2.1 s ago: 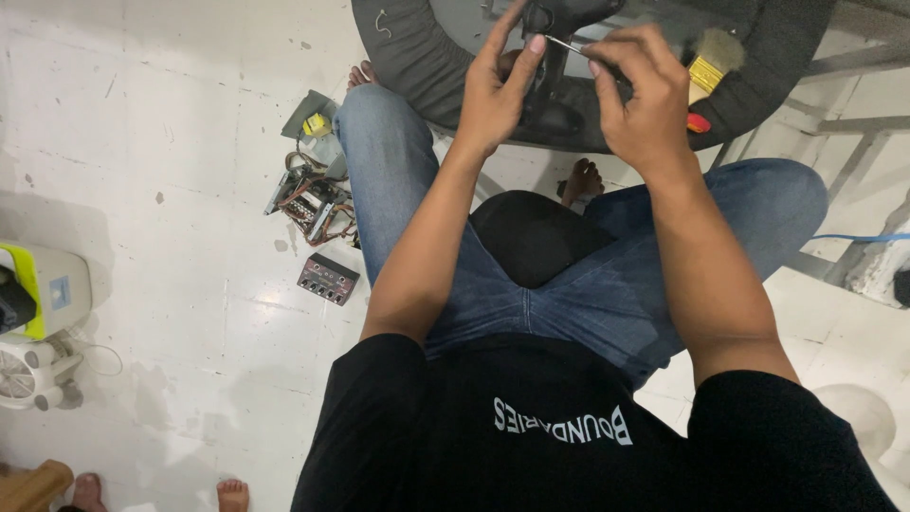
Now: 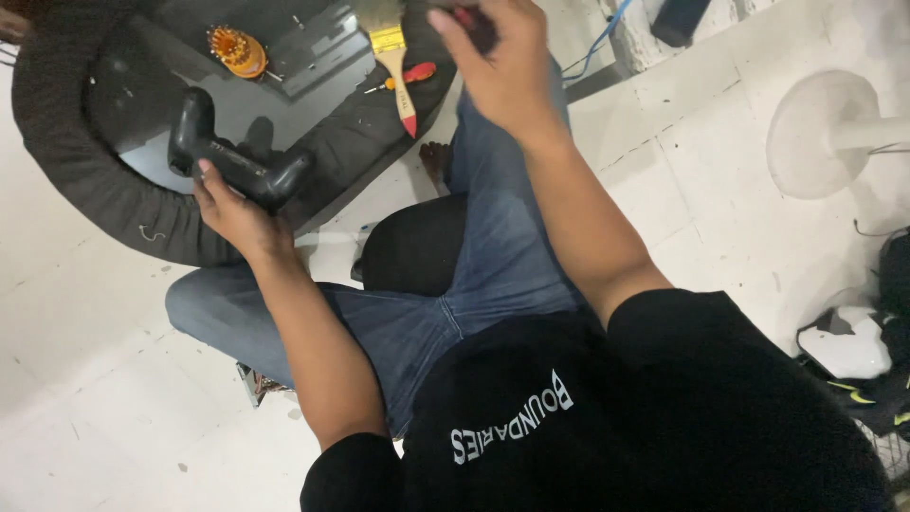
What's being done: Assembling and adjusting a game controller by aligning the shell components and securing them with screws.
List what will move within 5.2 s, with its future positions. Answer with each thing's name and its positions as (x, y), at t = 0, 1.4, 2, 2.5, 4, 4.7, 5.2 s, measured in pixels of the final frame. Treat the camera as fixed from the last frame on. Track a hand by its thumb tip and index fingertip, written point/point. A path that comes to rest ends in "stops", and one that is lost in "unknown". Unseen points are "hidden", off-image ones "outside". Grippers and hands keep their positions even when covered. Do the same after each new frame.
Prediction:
black game controller: (236, 162) (247, 147) (237, 125) (242, 143) stops
screwdriver with red and dark handle: (469, 20) (686, 71) (670, 34) (688, 23) (351, 125) (364, 102) (410, 68)
left hand: (202, 166)/(209, 151) (214, 143)/(225, 129) (232, 122)/(243, 131) (213, 137)/(181, 128) (337, 121)/(315, 99) (344, 119)/(325, 99) (380, 113)/(363, 102)
right hand: (469, 22)/(471, 16) (684, 72)/(682, 63) (661, 63)/(666, 61) (666, 60)/(681, 41) (361, 136)/(335, 107) (373, 106)/(364, 86) (415, 71)/(419, 61)

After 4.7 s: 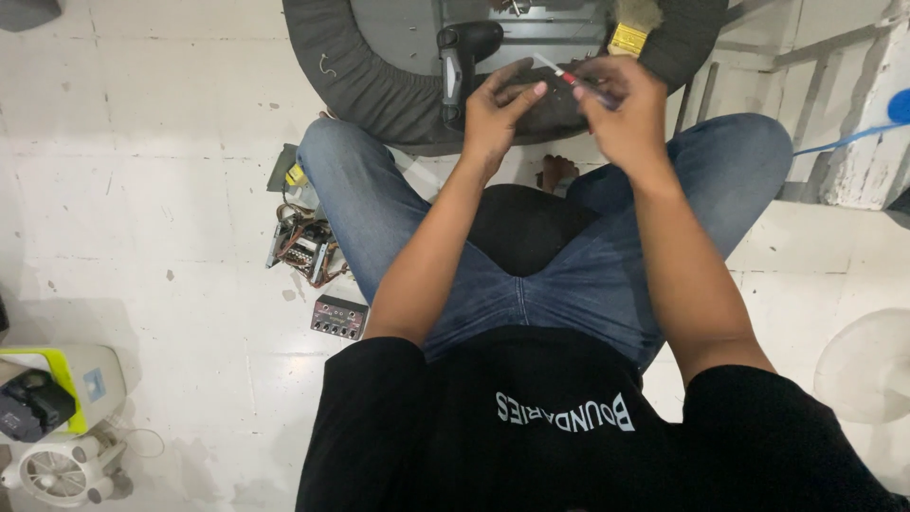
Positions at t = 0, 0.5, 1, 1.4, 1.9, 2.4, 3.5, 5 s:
black game controller: (458, 68) (458, 68) (458, 68) (458, 68) (458, 68) (458, 68) (458, 68) (474, 58)
screwdriver with red and dark handle: (574, 81) (630, 70) (604, 69) (570, 76) (552, 76) (558, 71) stops
left hand: (543, 89)/(530, 63) (559, 98)/(548, 81) (536, 56)/(535, 50) (517, 48)/(519, 32) (502, 44)/(502, 27) (512, 44)/(504, 21) (509, 45)/(490, 7) (479, 62)/(448, 33)
right hand: (579, 89)/(584, 67) (632, 74)/(643, 68) (612, 79)/(609, 55) (574, 83)/(572, 67) (555, 84)/(552, 69) (561, 77)/(560, 61) (559, 74)/(557, 57) (564, 77)/(573, 61)

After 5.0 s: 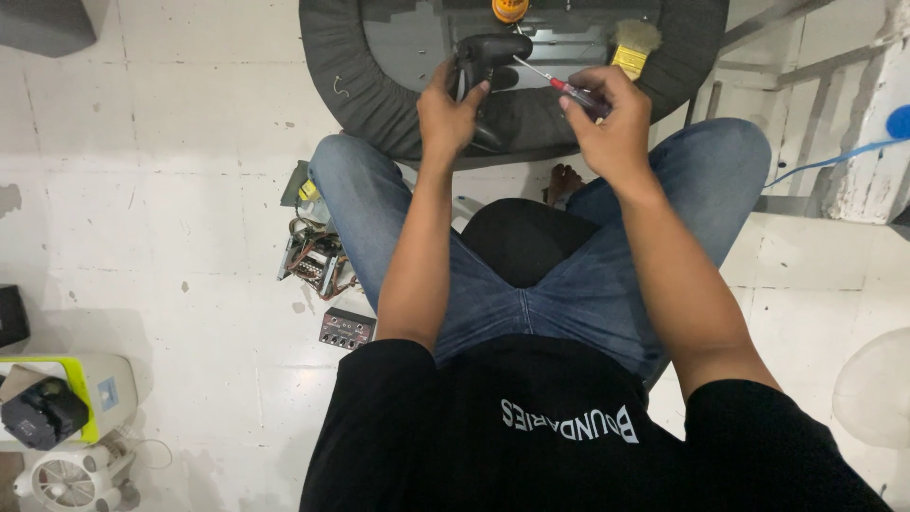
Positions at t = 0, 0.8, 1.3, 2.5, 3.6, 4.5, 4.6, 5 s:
black game controller: (479, 80) (494, 84) (497, 90) (500, 87) (504, 91) (473, 85) stops
screwdriver with red and dark handle: (563, 87) (542, 98) (539, 97) (540, 95) (541, 96) (515, 112) stops
left hand: (484, 83)/(455, 56) (500, 86)/(479, 54) (502, 89)/(485, 58) (501, 89)/(483, 59) (508, 86)/(488, 62) (478, 93)/(444, 57) (478, 93)/(445, 56) (462, 89)/(444, 66)
right hand: (565, 97)/(572, 82) (545, 106)/(550, 92) (542, 104)/(545, 94) (547, 96)/(547, 86) (545, 98)/(548, 91) (508, 121)/(513, 108) stops

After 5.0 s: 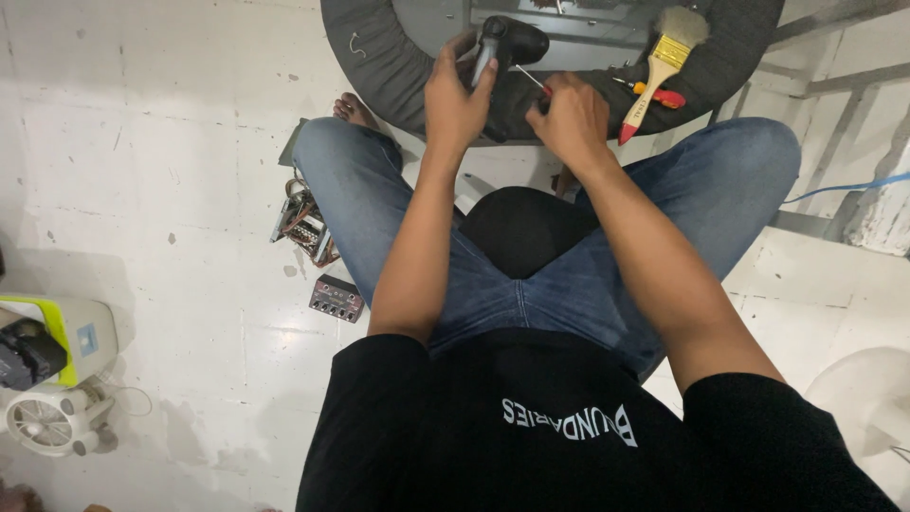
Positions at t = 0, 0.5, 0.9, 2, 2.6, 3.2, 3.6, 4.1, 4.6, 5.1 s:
screwdriver with red and dark handle: (546, 90) (571, 61) (561, 65) (554, 82) (558, 85) (553, 81) (555, 71) stops
left hand: (490, 64)/(473, 36) (517, 71)/(515, 51) (519, 79)/(519, 67) (510, 77)/(511, 72) (510, 79)/(509, 70) (496, 66)/(495, 41) (506, 68)/(470, 28) (506, 67)/(480, 27) stops
right hand: (533, 107)/(547, 91) (538, 70)/(542, 75) (531, 72)/(533, 82) (556, 81)/(542, 68) (549, 87)/(551, 70) (546, 85)/(563, 74) (556, 77)/(563, 68) (551, 74)/(556, 67) stops

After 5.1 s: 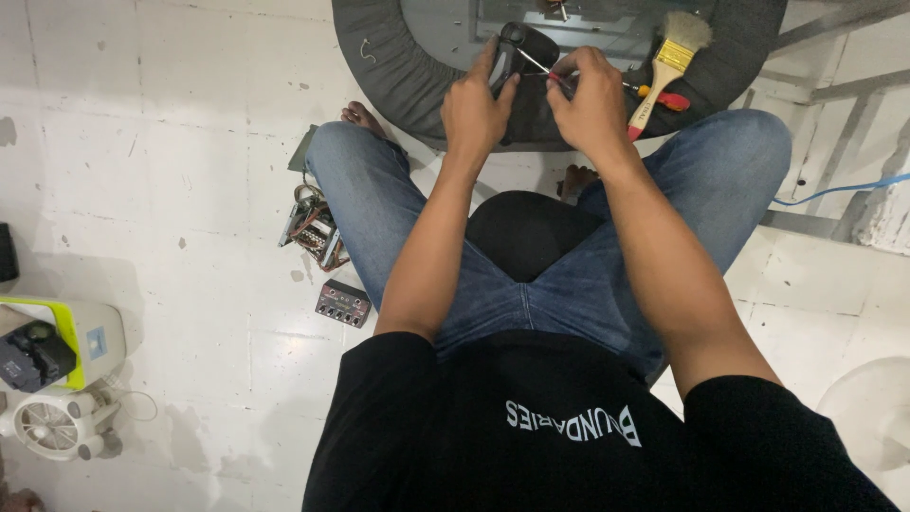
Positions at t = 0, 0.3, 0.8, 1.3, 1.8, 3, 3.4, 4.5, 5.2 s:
left hand: (515, 78)/(490, 35) (516, 79)/(493, 38) (519, 81)/(513, 49) (520, 83)/(509, 54) (520, 82)/(513, 51) (521, 82)/(504, 56) (521, 82)/(523, 55) (521, 81)/(514, 51) (522, 82)/(524, 54)
right hand: (553, 80)/(557, 72) (553, 79)/(557, 72) (553, 73)/(561, 66) (558, 77)/(562, 66) (560, 72)/(562, 66) (557, 82)/(570, 65) (559, 76)/(568, 67) (558, 81)/(570, 69) (561, 82)/(577, 57)

